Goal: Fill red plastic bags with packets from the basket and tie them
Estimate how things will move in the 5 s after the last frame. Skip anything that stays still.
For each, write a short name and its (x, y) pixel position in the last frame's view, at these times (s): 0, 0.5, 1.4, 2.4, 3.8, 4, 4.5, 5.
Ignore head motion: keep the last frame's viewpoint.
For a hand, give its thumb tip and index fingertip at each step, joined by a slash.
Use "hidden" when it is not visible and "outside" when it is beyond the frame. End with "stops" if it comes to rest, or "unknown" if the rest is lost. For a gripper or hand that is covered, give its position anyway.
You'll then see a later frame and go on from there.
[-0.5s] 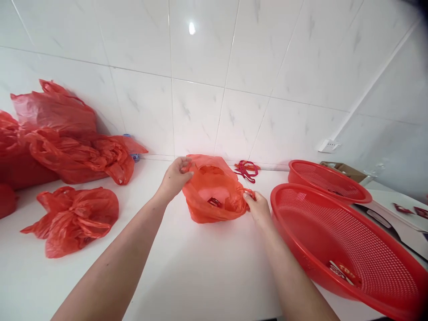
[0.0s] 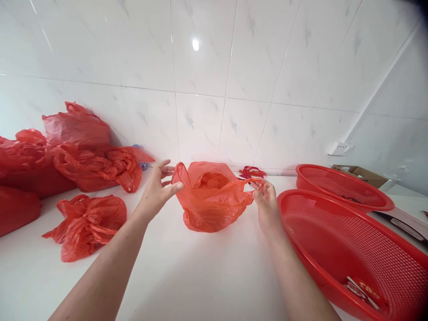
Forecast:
red plastic bag: (211, 203) (210, 202) (212, 216) (215, 222) (212, 214) (210, 209) (210, 214) (140, 197)
left hand: (182, 185)/(171, 161) (203, 201)/(201, 188) (205, 193)/(205, 194) (200, 203)/(203, 195) (181, 200)/(186, 199) (177, 201)/(181, 199) (208, 216)/(208, 198) (142, 199)/(131, 188)
right hand: (254, 189)/(256, 179) (225, 192)/(223, 182) (206, 205)/(206, 192) (222, 196)/(218, 200) (236, 199)/(237, 196) (239, 200)/(238, 197) (212, 214)/(211, 215) (212, 211)/(210, 214)

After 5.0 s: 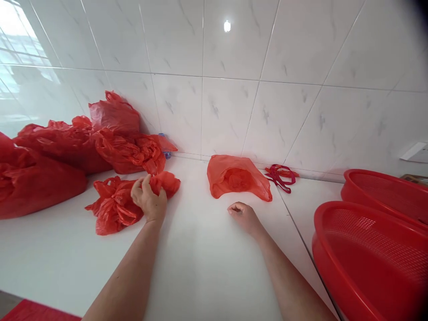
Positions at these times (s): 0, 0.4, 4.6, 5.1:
red plastic bag: (160, 185) (147, 190) stops
left hand: (162, 188)/(153, 176) (179, 196)/(173, 190) (217, 218)/(229, 214) (230, 227)/(237, 231)

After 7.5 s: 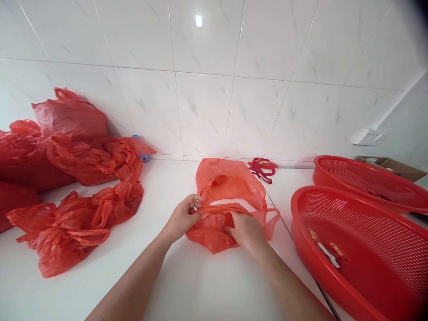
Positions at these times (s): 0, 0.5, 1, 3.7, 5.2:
red plastic bag: (217, 227) (222, 228) (219, 228) (221, 223) (222, 220)
few red and white packets: (330, 252) (330, 252) (330, 252) hidden (221, 216)
red perforated plastic basket: (362, 252) (362, 252) (362, 252) (362, 252) (410, 281)
left hand: (199, 214)/(203, 204) (213, 226)/(222, 222) unknown
right hand: (227, 226)/(223, 214) (223, 235)/(224, 213) (235, 212)/(236, 214) unknown

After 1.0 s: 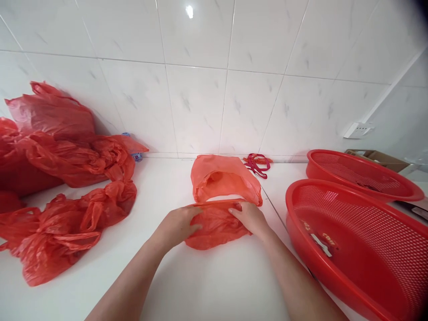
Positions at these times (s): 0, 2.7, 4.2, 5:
red plastic bag: (215, 225) (217, 220) (218, 216) (217, 216)
few red and white packets: (322, 242) hidden (218, 212) (218, 212)
red perforated plastic basket: (358, 245) (358, 245) (397, 267) (388, 259)

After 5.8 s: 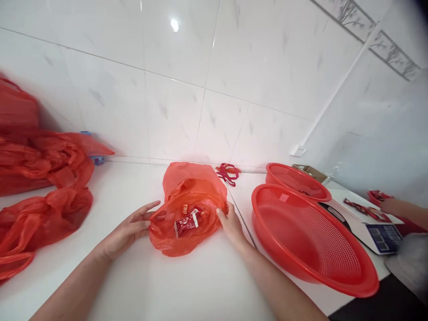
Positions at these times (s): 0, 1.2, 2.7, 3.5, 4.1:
red plastic bag: (187, 225) (183, 212) (188, 186) (183, 196) (182, 201)
few red and white packets: (187, 221) (181, 212) hidden hidden hidden
left hand: (153, 218)/(161, 202) (144, 214)/(147, 211) (149, 149)/(145, 151) (144, 186)/(148, 182) (147, 189)/(148, 186)
right hand: (219, 209)/(225, 199) (210, 205)/(212, 191) (232, 162)/(230, 167) (213, 181)/(219, 171) (195, 201)/(196, 195)

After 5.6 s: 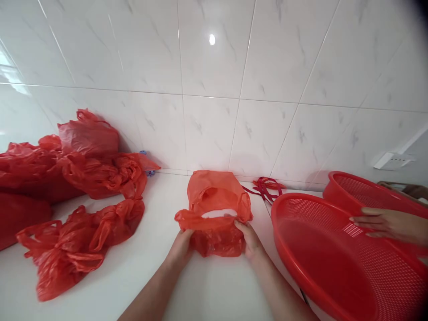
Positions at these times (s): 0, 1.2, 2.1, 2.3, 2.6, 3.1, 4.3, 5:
red plastic bag: (215, 235) (214, 247) (213, 250) (213, 250) (214, 251) (216, 251) (217, 254) (222, 252)
left hand: (201, 223)/(205, 223) (198, 217)/(199, 227) (206, 222)/(203, 219) (207, 222)/(208, 221) (214, 227)/(213, 221) (214, 225)/(216, 222) (211, 235)/(210, 218) (220, 236)/(222, 235)
right hand: (237, 221)/(232, 220) (225, 225)/(229, 233) (222, 223)/(220, 227) (217, 225)/(215, 220) (213, 225)/(216, 220) (213, 229)/(215, 220) (214, 236)/(215, 221) (228, 227)/(221, 219)

